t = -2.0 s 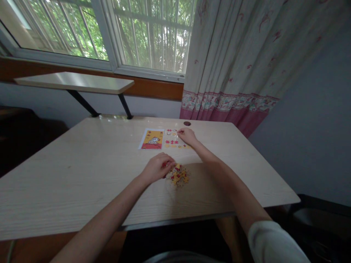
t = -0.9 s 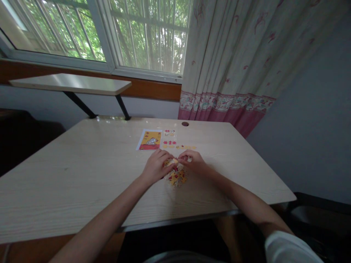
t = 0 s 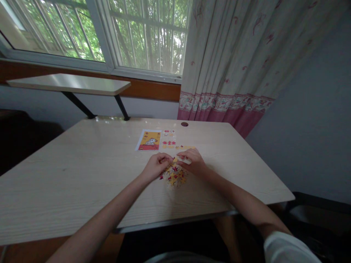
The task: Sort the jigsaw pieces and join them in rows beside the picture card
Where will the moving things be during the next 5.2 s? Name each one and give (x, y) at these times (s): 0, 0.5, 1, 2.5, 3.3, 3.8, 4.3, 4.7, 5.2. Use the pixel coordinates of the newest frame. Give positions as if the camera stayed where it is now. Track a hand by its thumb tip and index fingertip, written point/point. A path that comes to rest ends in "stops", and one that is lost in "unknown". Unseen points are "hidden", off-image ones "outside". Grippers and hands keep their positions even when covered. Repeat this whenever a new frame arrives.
yellow jigsaw piece with dark red spot: (175, 159) (181, 150) (196, 138) (200, 148) stops
left hand: (172, 161)/(172, 162) (165, 156)/(166, 157) (160, 161)/(163, 159) (158, 166)/(158, 166) (158, 166)/(160, 165) (159, 165)/(160, 167) (163, 162)/(164, 159) (162, 163)/(164, 158) (163, 161)/(163, 161)
right hand: (177, 164)/(177, 157) (183, 154)/(183, 150) (197, 142)/(198, 138) (201, 149)/(201, 148) (167, 186)/(162, 175) (169, 178)/(164, 169) (171, 168)/(167, 162) stops

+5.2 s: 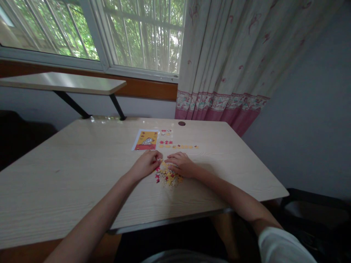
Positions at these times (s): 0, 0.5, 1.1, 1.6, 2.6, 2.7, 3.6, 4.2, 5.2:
yellow and white jigsaw piece: hidden (166, 158) (169, 159) (195, 135) (182, 138) (179, 136) (172, 134) stops
left hand: (160, 161)/(160, 161) (165, 158)/(163, 158) (167, 159)/(165, 160) (162, 162)/(162, 163) (163, 163)/(162, 165) (163, 163)/(162, 165) (163, 163)/(161, 165) (165, 166)/(168, 162) (168, 161)/(169, 161)
right hand: (168, 168)/(165, 162) (171, 160)/(171, 158) (173, 159)/(173, 158) (198, 137)/(197, 136) (185, 137)/(185, 137) (182, 137)/(181, 136) (174, 135)/(174, 134) (176, 139)/(175, 138) (175, 163)/(174, 161)

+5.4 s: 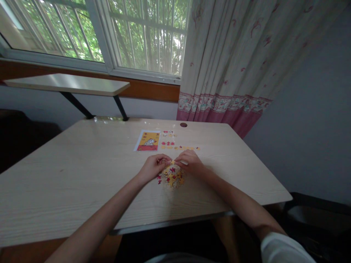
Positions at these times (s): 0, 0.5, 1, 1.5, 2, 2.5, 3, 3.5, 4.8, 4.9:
yellow patterned jigsaw piece: (173, 161) (189, 142) (192, 141) (191, 141) (182, 137) (181, 135) stops
left hand: (170, 162)/(171, 162) (169, 163)/(171, 161) (169, 166)/(171, 167) (169, 167)/(170, 167) (169, 166)/(170, 168) (169, 166)/(169, 168) (169, 167)/(169, 168) (172, 170)/(173, 168) (169, 161)/(169, 163) (170, 161)/(170, 163)
right hand: (175, 164)/(176, 162) (192, 143)/(191, 143) (197, 142)/(195, 141) (196, 143)/(194, 143) (185, 136)/(185, 135) (184, 136)/(183, 135) (182, 134)/(181, 134) (179, 169)/(175, 163) (177, 161)/(177, 161) (178, 161)/(177, 161)

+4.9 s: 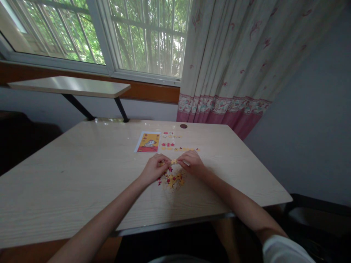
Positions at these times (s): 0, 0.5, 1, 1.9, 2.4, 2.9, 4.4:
yellow jigsaw piece: (174, 162) (196, 141) (193, 142) (186, 136) stops
right hand: (178, 162)/(178, 162) (200, 142)/(199, 142) (197, 143)/(196, 142) (189, 136)/(188, 136) (188, 136)/(187, 136) (182, 160)/(180, 159) (185, 156)/(184, 156)

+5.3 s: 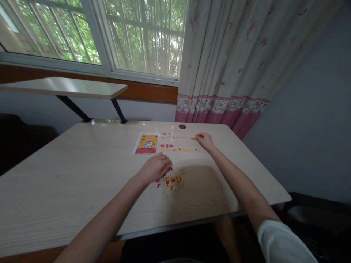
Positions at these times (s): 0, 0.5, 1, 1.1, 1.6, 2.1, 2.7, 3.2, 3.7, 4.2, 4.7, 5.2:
plain yellow jigsaw piece: hidden hidden hidden hidden hidden (178, 166) (178, 162) (195, 141) (199, 147) (203, 150) (200, 150) (199, 150)
left hand: (170, 166)/(170, 168) (171, 166)/(170, 168) (175, 168)/(174, 169) (178, 171)/(177, 170) (176, 168)/(176, 170) (175, 166)/(174, 169) (175, 166)/(176, 159) (173, 165)/(173, 166) stops
right hand: (195, 137)/(195, 137) (192, 137)/(192, 136) (193, 137)/(192, 137) (192, 139)/(191, 138) (183, 163)/(182, 163) (180, 166)/(180, 166) (183, 162)/(182, 162) (199, 142)/(198, 142) (203, 146)/(203, 146) (206, 150)/(205, 149) (199, 150)/(199, 149) (199, 148)/(199, 148)

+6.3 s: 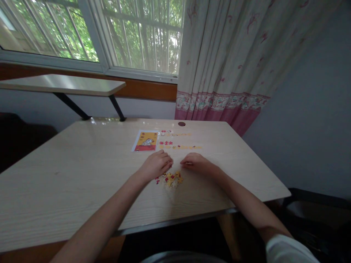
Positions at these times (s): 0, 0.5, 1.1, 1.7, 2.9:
red jigsaw piece: hidden (177, 162) (176, 159) (187, 146) (175, 131)
left hand: (172, 163)/(171, 165) (175, 164)/(176, 161) (174, 162)/(175, 158) (172, 164)/(172, 165) (171, 163)/(171, 164)
right hand: (183, 166)/(180, 166) (179, 161)/(178, 158) (181, 158)/(180, 158) (192, 147)/(190, 147) (178, 132)/(178, 132)

